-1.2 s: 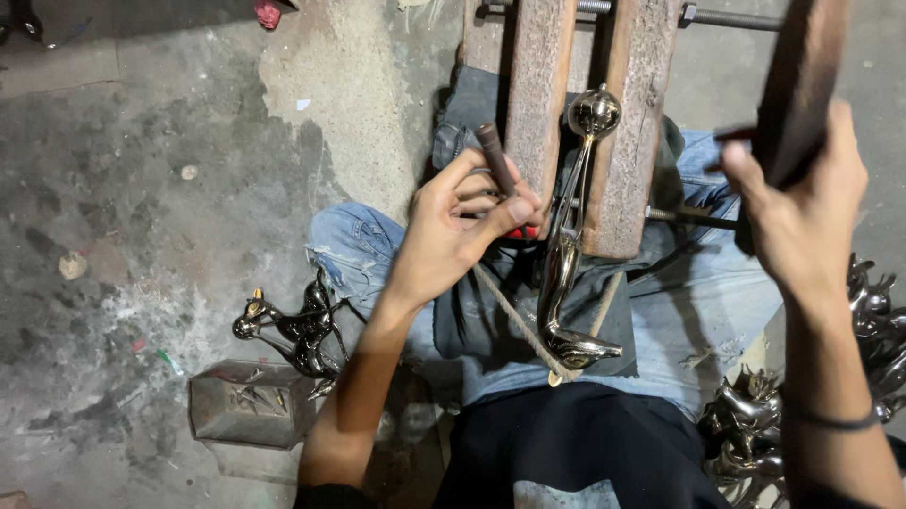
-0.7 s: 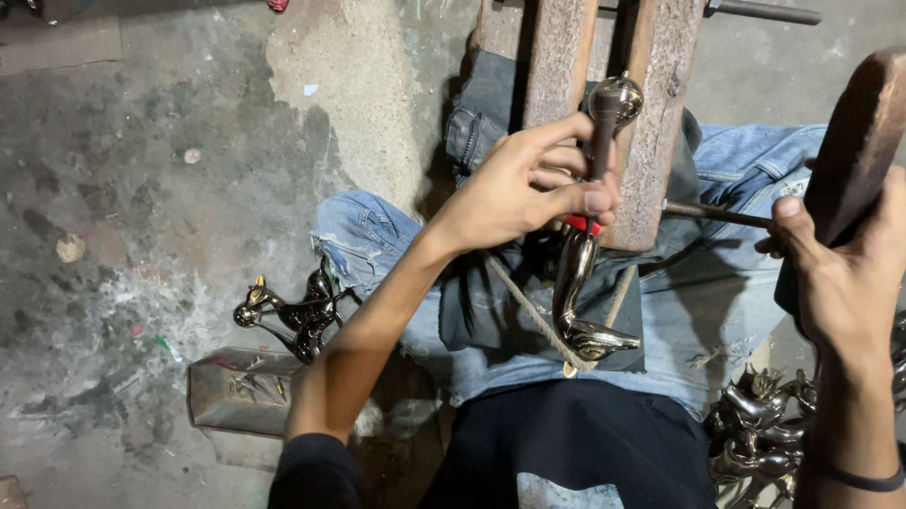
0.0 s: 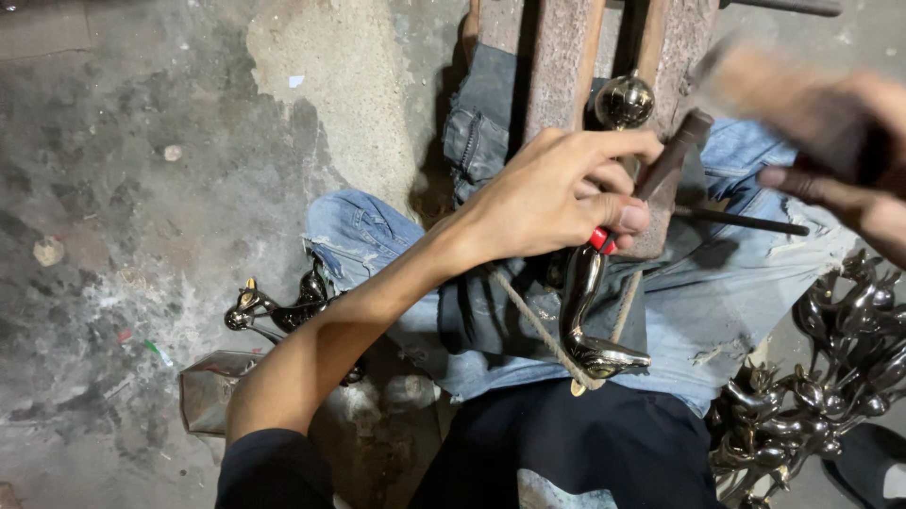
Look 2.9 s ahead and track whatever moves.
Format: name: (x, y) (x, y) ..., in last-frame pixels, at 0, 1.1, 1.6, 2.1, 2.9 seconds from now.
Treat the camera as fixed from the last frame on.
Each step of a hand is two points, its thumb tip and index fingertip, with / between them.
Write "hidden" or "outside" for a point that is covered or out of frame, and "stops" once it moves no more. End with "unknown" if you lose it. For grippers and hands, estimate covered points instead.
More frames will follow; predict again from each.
metal chisel punch: (661, 167) (706, 216) (697, 231) (611, 192) (544, 179)
dark wooden mallet block: (807, 120) (896, 199) outside (900, 233) hidden
left hand: (644, 213)/(665, 173) (650, 235)/(706, 214) (643, 244)/(684, 249) (617, 212)/(645, 203) (561, 200)/(557, 182)
right hand: (772, 157)/(774, 118) (845, 222)/(834, 227) (859, 251)/(861, 255) (835, 244)/(851, 248) unknown

